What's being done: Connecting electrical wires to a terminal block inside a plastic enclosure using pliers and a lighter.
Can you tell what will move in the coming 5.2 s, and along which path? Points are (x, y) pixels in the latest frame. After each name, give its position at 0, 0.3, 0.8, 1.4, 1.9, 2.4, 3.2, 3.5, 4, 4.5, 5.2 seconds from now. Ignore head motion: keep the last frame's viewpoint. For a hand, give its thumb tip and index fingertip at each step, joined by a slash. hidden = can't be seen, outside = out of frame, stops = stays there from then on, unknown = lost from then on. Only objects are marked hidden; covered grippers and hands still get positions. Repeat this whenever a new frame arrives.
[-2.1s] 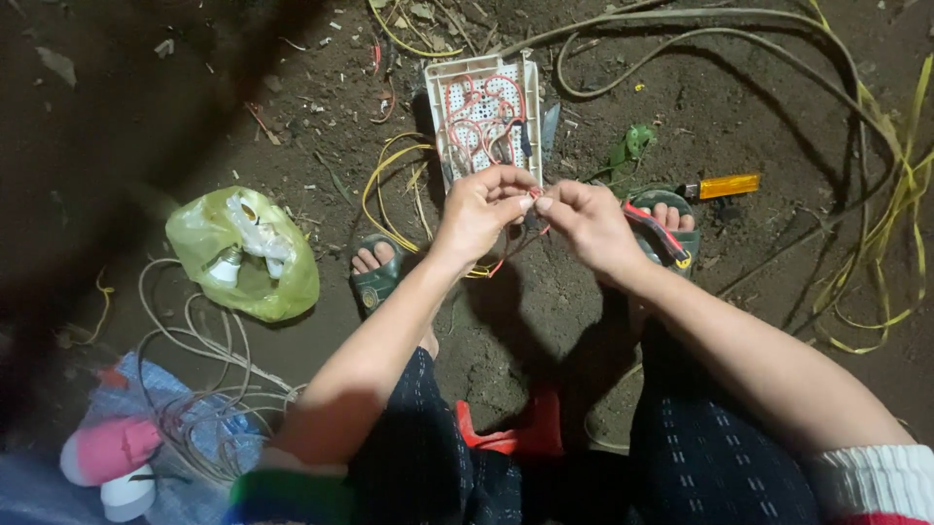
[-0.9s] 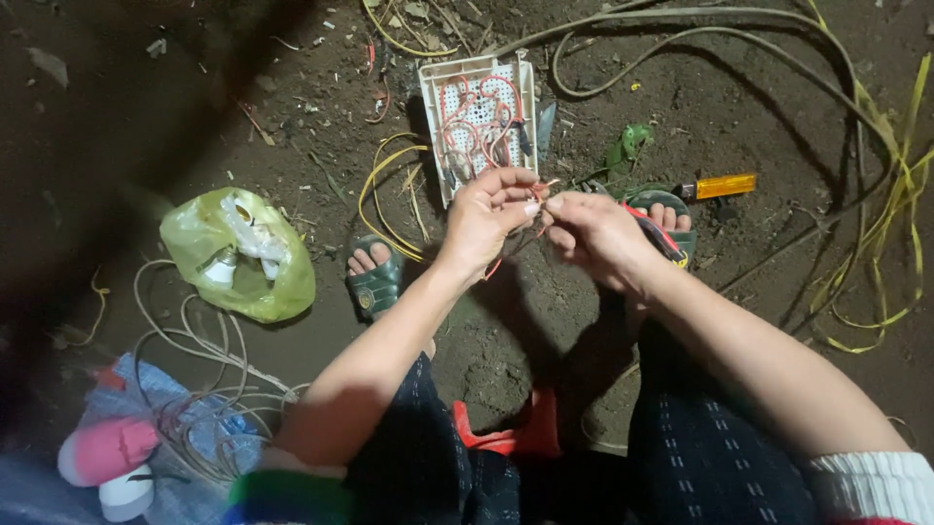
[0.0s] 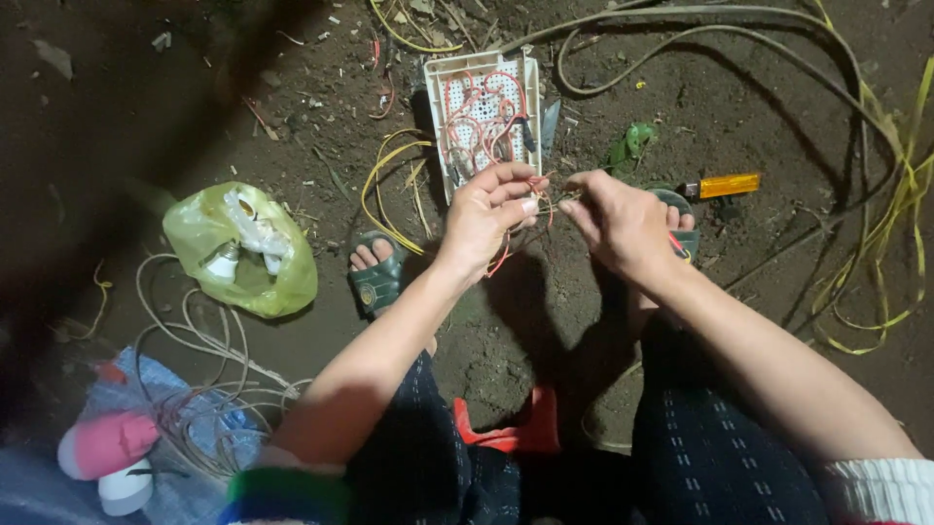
red-handled pliers: (673, 242) (673, 242) (673, 242) (673, 242) (673, 242) (615, 208) (630, 213) (630, 255) (603, 214) (591, 221) (608, 227)
bunch of red and white wires: (540, 200) (541, 199) (540, 201) (530, 200) (525, 202) (515, 202) stops
left hand: (536, 202)/(532, 168) (541, 209)/(540, 173) (542, 219)/(542, 168) (528, 223)/(505, 166) (524, 221)/(501, 166) (511, 215)/(491, 165) (510, 209)/(506, 196) (510, 218)/(514, 202) (513, 214)/(512, 198) (517, 222)/(516, 205) (520, 212)/(507, 205)
right hand: (566, 202)/(566, 190) (565, 211)/(556, 202) (548, 207)/(558, 223) (543, 210)/(537, 205) (535, 219)/(537, 210) (600, 235)/(611, 216) (635, 261)/(654, 237) (630, 288)/(637, 266) (615, 236)/(611, 221) (617, 236)/(611, 232) (632, 241)/(624, 233)

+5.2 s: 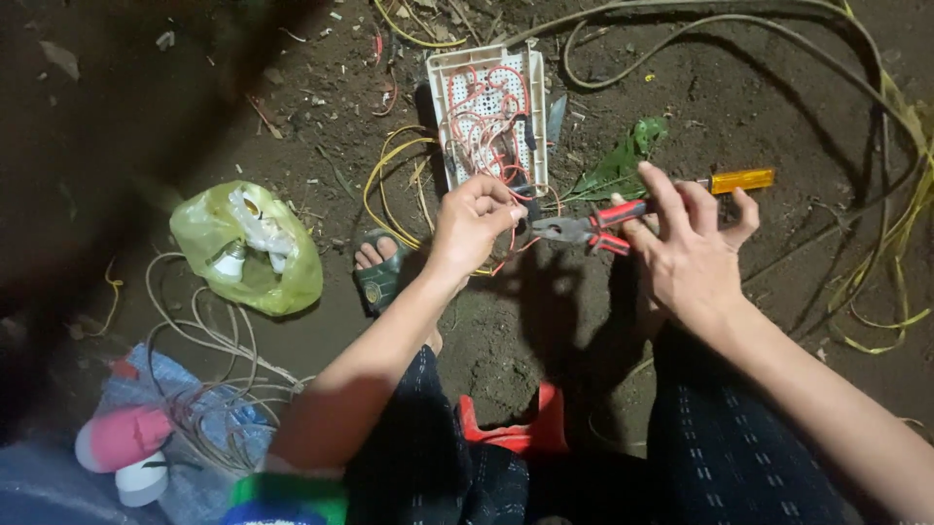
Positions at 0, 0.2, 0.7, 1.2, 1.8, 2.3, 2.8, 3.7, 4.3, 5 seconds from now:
red-handled pliers: (609, 229) (605, 222) (596, 232) (608, 236) (598, 231) (592, 261) (602, 230) (588, 263) (631, 266) (639, 257)
left hand: (524, 209)/(510, 203) (526, 207)/(507, 195) (517, 214)/(510, 196) (518, 206)/(514, 188) (518, 203)/(512, 188) (524, 205)/(516, 188) (515, 197)/(507, 182) (525, 203)/(518, 188) stops
right hand: (638, 239)/(631, 231) (636, 238)/(629, 227) (627, 245)/(626, 237) (616, 279)/(610, 240) (627, 240)/(627, 246) (586, 295)/(580, 276) (628, 261)/(621, 234) (585, 300)/(566, 289) (626, 306)/(639, 284) (652, 289)/(653, 266)

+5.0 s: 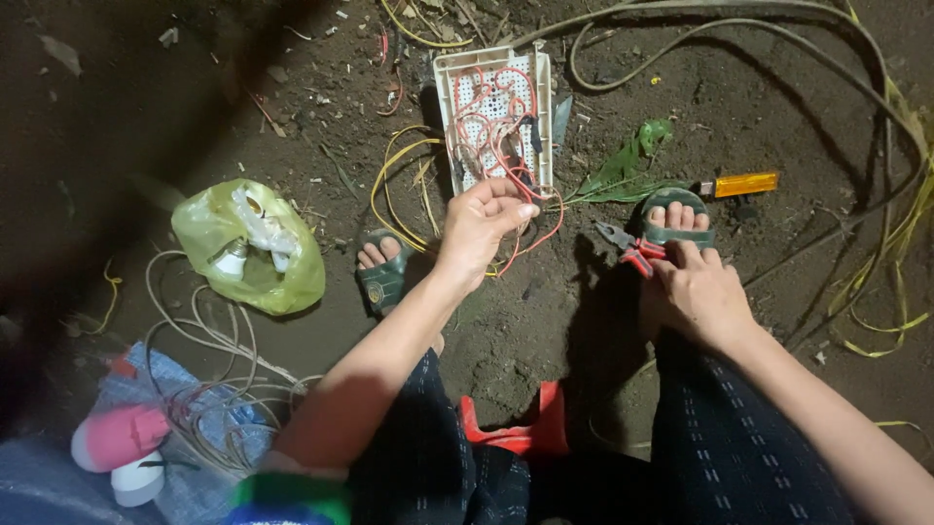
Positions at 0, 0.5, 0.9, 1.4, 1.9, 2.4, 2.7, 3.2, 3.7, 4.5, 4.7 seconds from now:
red-handled pliers: (642, 257) (702, 263) stops
bunch of red and white wires: (530, 201) (527, 204) (533, 199) (535, 199) (543, 193) (545, 181) (545, 183) (560, 170) (546, 165) (560, 167) (562, 165)
left hand: (530, 209)/(522, 189) (518, 224)/(517, 202) (525, 208)/(530, 190) (533, 189)/(550, 174) (536, 183)/(541, 180) (540, 165)/(550, 156) (551, 195)/(544, 185) (534, 164)/(549, 160) (542, 155)/(543, 154) (548, 157)/(562, 151) (544, 149)/(562, 140)
right hand: (654, 289)/(655, 266) (552, 229)/(545, 206) (528, 221)/(533, 198) (537, 211)/(538, 202) (553, 198)/(553, 190) (548, 194)/(548, 177) (552, 188)/(566, 175) (568, 174)/(581, 162) (543, 182)/(538, 169) (565, 175)/(558, 172) (571, 173)/(564, 165)

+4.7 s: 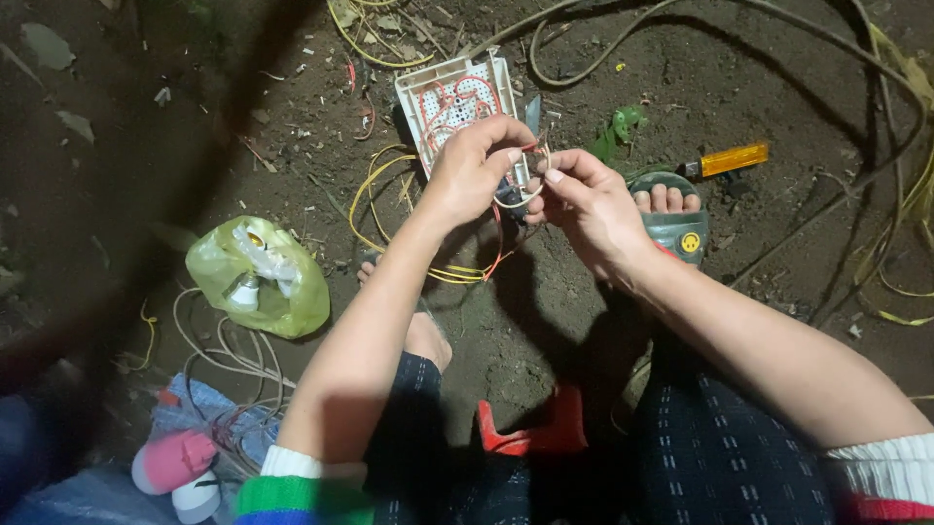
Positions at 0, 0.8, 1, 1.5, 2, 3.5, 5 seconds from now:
bunch of red and white wires: (537, 165) (536, 163) (536, 165) (531, 175) (516, 182) (529, 202) (527, 207)
left hand: (517, 151)/(534, 140) (526, 151)/(539, 139) (527, 157)/(537, 147) (530, 165)/(534, 157) (517, 188)/(521, 179) (528, 220)/(528, 216) (523, 222)/(522, 220)
right hand: (546, 172)/(539, 165) (547, 165)/(538, 163) (544, 169)/(534, 169) (534, 176)/(526, 178) (539, 181)/(529, 173) (538, 223)/(553, 223) (549, 224)/(549, 218)

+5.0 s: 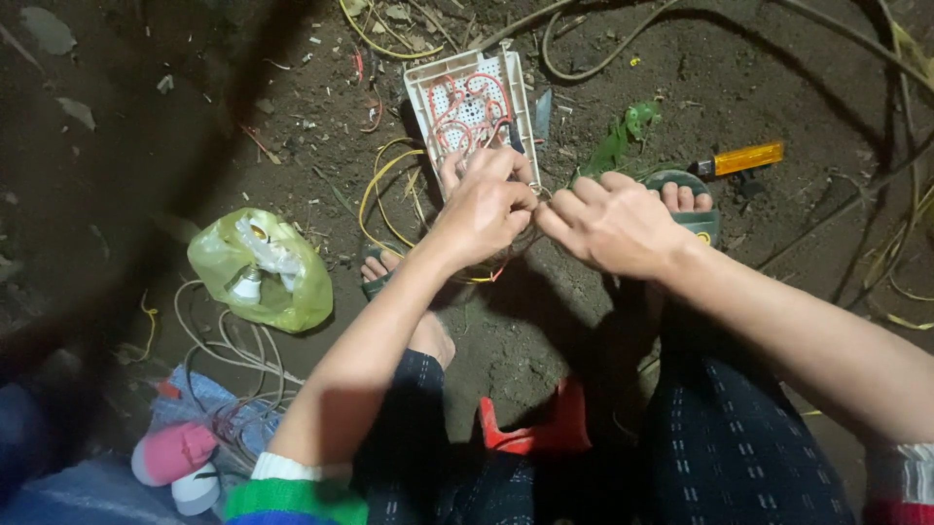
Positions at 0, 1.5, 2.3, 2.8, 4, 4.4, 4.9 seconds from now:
red-handled pliers: hidden (633, 212) (617, 247) (628, 205) (609, 209) (617, 237) (620, 203)
left hand: (530, 218)/(529, 216) (531, 205)/(532, 199) (536, 195)/(524, 208) (541, 200)/(531, 199) (534, 225)/(525, 228) (523, 191)/(514, 225) (534, 206)/(526, 207)
right hand: (558, 221)/(558, 215) (648, 219)/(644, 215) (635, 289)/(595, 277) (654, 221)/(649, 219) (653, 222)/(615, 188) (637, 276)/(608, 246) (662, 213)/(636, 207)

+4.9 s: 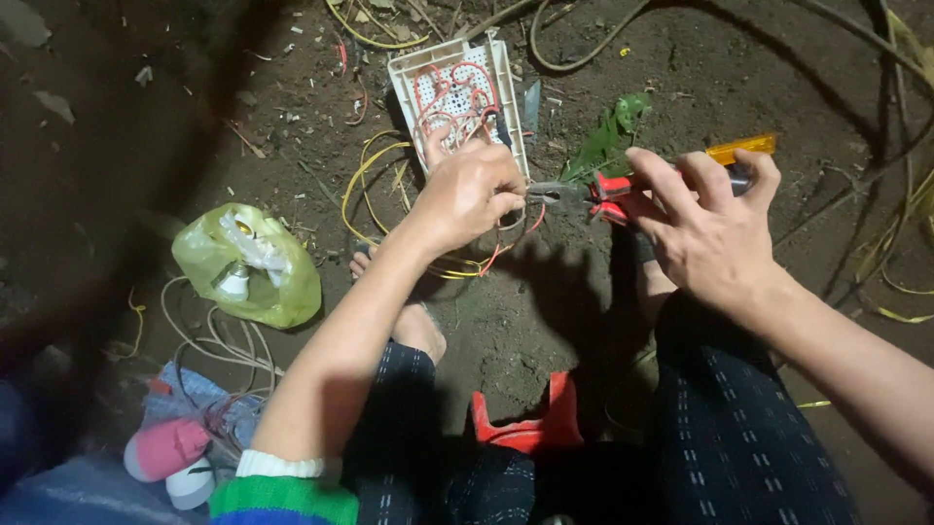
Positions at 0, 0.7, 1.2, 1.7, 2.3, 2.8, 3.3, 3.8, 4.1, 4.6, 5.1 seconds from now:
red-handled pliers: (610, 198) (611, 214) (610, 229) (628, 239) (667, 242) stops
bunch of red and white wires: (527, 195) (527, 198) (530, 192) (526, 192) (530, 185) (529, 190) (519, 201) (506, 203) (506, 204) (507, 202) (516, 209)
left hand: (525, 200)/(516, 202) (527, 200)/(517, 203) (526, 195)/(521, 187) (518, 195)/(515, 188) (528, 192)/(527, 184) (532, 195)/(526, 190) (518, 220)/(516, 212) (506, 211)/(513, 215) (508, 214)/(512, 225) (512, 218)/(520, 216) (516, 222)/(523, 218)
right hand: (653, 208)/(628, 202) (636, 246)/(618, 211) (600, 273)/(594, 234) (650, 266)/(642, 250) (540, 196)/(540, 172) (536, 196)/(541, 191) (531, 206)/(529, 203) (532, 211)/(528, 211) (526, 229)/(540, 231) (525, 217)/(541, 215) (523, 222)/(534, 235)

